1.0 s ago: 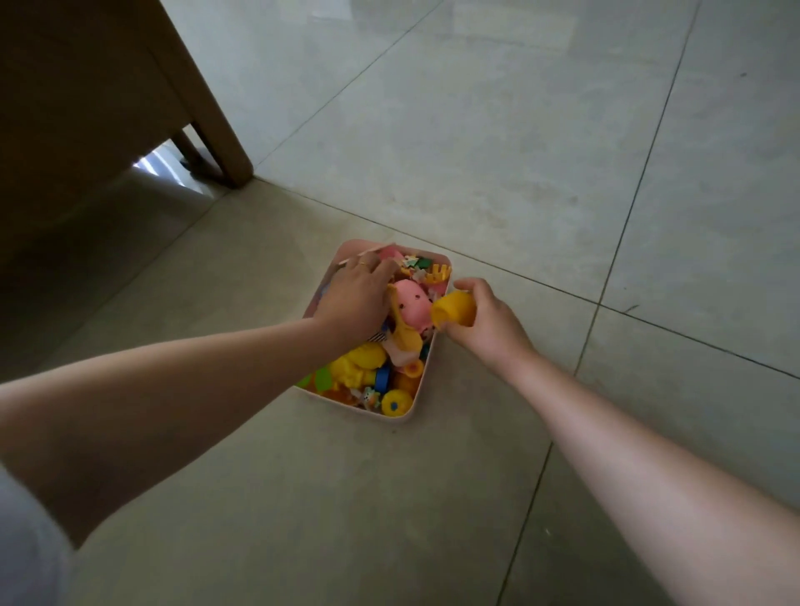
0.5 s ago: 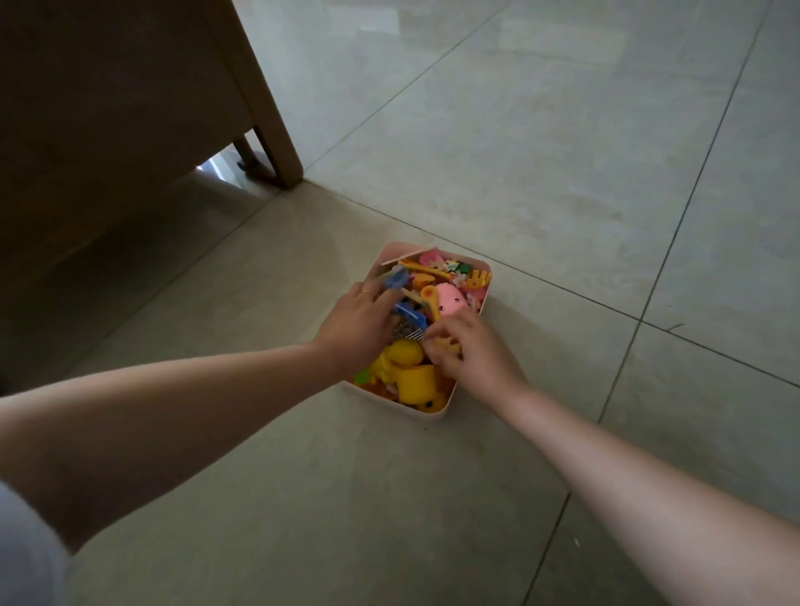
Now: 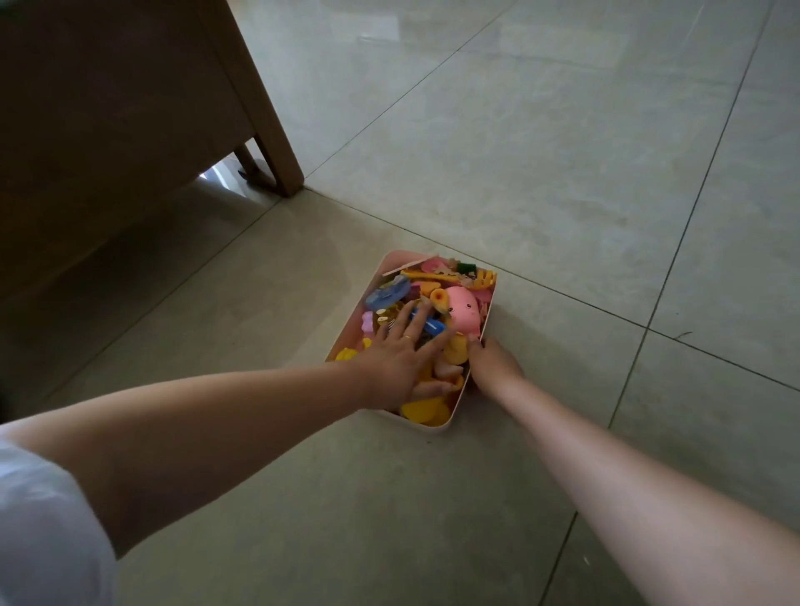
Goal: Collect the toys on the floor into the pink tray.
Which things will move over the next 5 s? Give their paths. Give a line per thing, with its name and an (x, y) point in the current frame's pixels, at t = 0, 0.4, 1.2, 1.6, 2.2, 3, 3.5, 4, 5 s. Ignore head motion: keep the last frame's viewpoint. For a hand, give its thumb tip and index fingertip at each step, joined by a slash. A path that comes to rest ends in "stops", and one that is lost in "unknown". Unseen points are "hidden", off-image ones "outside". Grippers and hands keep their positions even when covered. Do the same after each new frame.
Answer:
pink tray of toys: (412, 340) (415, 339) (431, 321) (430, 287) (328, 59) outside outside outside outside
yellow toy cup: (424, 407) (424, 407) (424, 407) (402, 366) (312, 186) outside outside outside outside
left hand: (448, 379)/(452, 322) (433, 346)/(443, 307) (368, 278)/(354, 252) (343, 293)/(306, 288) (125, 9)/(179, 91) outside unknown
right hand: (471, 331)/(477, 341) (469, 327)/(477, 345) (470, 338)/(456, 342) (475, 331)/(465, 330) (432, 19)/(436, 56) outside outside outside (270, 22)/(255, 51)

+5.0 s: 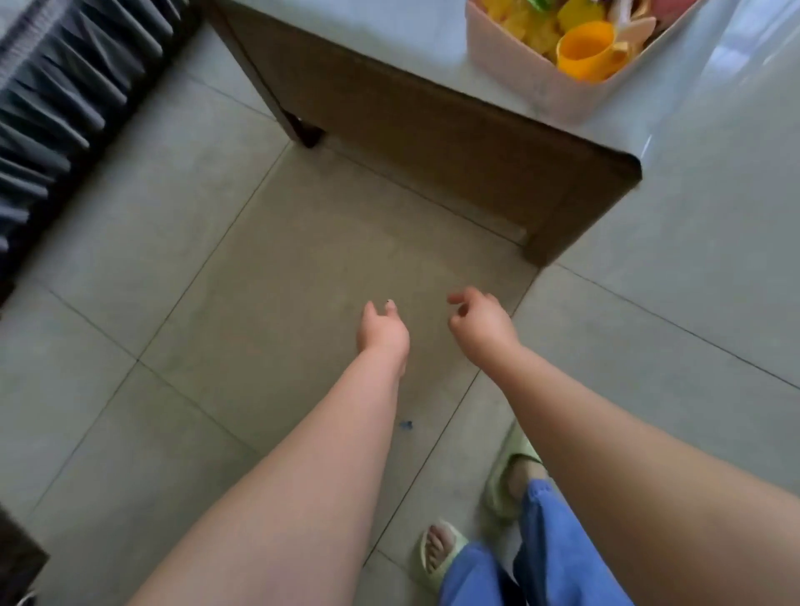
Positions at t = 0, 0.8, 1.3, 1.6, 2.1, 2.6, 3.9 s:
pink tray of toys: (578, 38) (578, 38) (578, 38) (578, 38) (578, 38) (568, 30) outside
yellow toy cup: (589, 51) (589, 51) (589, 51) (589, 51) (589, 51) (589, 51) outside
small blue toy piece: (406, 425) (403, 428) (399, 435) (392, 428) (435, 206) hidden hidden
left hand: (384, 303)/(367, 302) (385, 442)/(377, 432) (387, 446)/(383, 439) (375, 437)/(378, 428) (419, 205)/(437, 193) (534, 25)/(489, 22) outside
right hand: (458, 312)/(452, 295) (407, 438)/(404, 420) (401, 435)/(400, 425) (406, 431)/(388, 424) (448, 197)/(439, 191) outside outside

